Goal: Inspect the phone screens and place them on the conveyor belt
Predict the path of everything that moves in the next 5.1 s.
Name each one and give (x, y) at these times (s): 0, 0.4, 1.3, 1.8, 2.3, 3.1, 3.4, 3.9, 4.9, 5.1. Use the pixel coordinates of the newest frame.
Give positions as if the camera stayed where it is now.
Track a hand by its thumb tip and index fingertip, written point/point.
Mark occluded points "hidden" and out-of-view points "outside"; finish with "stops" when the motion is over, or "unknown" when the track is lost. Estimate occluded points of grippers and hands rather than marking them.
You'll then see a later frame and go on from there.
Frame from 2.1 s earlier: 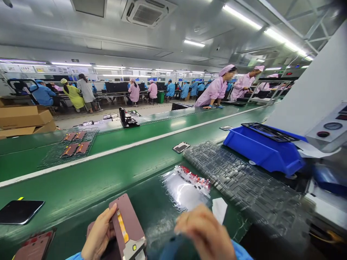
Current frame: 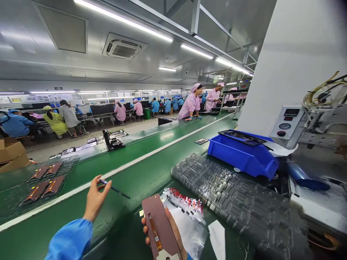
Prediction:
phone screen with copper-colored back: (161, 230) (146, 257) outside outside outside outside outside outside outside outside
blue-edged phone housing: (114, 189) outside outside outside outside outside outside outside outside outside
left hand: (111, 181)/(103, 175) outside outside outside outside outside outside outside outside outside
right hand: (167, 207)/(144, 216) (151, 253)/(140, 223) outside outside outside outside outside outside outside outside

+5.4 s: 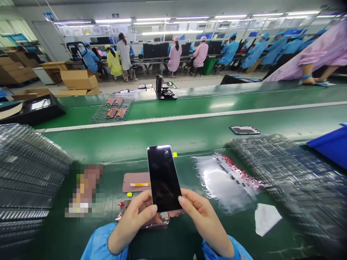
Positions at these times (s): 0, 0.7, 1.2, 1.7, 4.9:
phone screen with copper-colored back: (165, 178) (154, 181) (151, 179) (151, 179) (71, 148)
blue-edged phone housing: (165, 178) (154, 181) (151, 179) (151, 179) (71, 148)
left hand: (159, 204)/(161, 203) (161, 195)/(163, 193) (166, 199)/(160, 190) (167, 198)/(161, 188) (160, 195)/(165, 188)
right hand: (178, 198)/(167, 191) (172, 205)/(174, 207) (182, 194)/(172, 205) (177, 198)/(169, 200) (168, 192)/(165, 194)

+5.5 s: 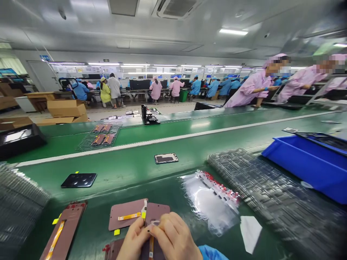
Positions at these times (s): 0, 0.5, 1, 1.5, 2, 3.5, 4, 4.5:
phone screen with copper-colored back: (155, 230) (146, 207) (153, 198) (183, 201) (184, 197) (158, 226) (155, 233) (153, 232)
blue-edged phone housing: (166, 158) (166, 158) (166, 158) (166, 158) (144, 160) (130, 225) (127, 221) (129, 221)
left hand: (152, 224)/(154, 223) (143, 188)/(143, 190) (145, 180)/(148, 179) (168, 171)/(169, 176) (137, 166)/(134, 159) (138, 247)/(141, 202) (147, 253)/(144, 203) (147, 255)/(144, 204)

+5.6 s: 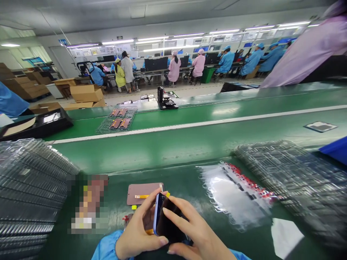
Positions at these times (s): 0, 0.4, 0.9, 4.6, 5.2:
phone screen with copper-colored back: (170, 220) (169, 216) (158, 203) (79, 164) (79, 164)
blue-edged phone housing: (158, 217) (157, 212) (158, 203) (79, 164) (79, 164)
phone screen with copper-colored back: hidden hidden hidden (172, 208) (176, 218)
left hand: (166, 245)/(160, 191) (160, 233)/(159, 187) (141, 176)/(149, 176) unknown
right hand: (170, 250)/(163, 211) (166, 251)/(162, 205) (176, 215)/(164, 216) (184, 201)/(179, 195) (177, 192)/(173, 193)

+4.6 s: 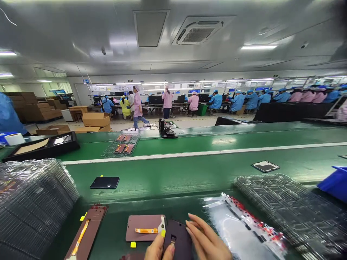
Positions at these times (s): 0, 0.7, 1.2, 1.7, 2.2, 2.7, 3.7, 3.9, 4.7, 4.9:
phone screen with copper-colored back: (177, 241) (182, 254) (175, 245) (167, 232) (170, 234) (207, 236) hidden hidden (204, 242) (181, 239)
blue-edged phone housing: (266, 166) (266, 166) (266, 166) (266, 166) (266, 166) (266, 166) (228, 161) (205, 157) outside (170, 254)
clear protective film: hidden hidden hidden outside (254, 236) hidden hidden hidden hidden hidden
right hand: (189, 233)/(183, 225) (182, 222)/(178, 222) (179, 247)/(171, 246) outside (266, 232)/(269, 233) (234, 219)/(200, 229) unknown

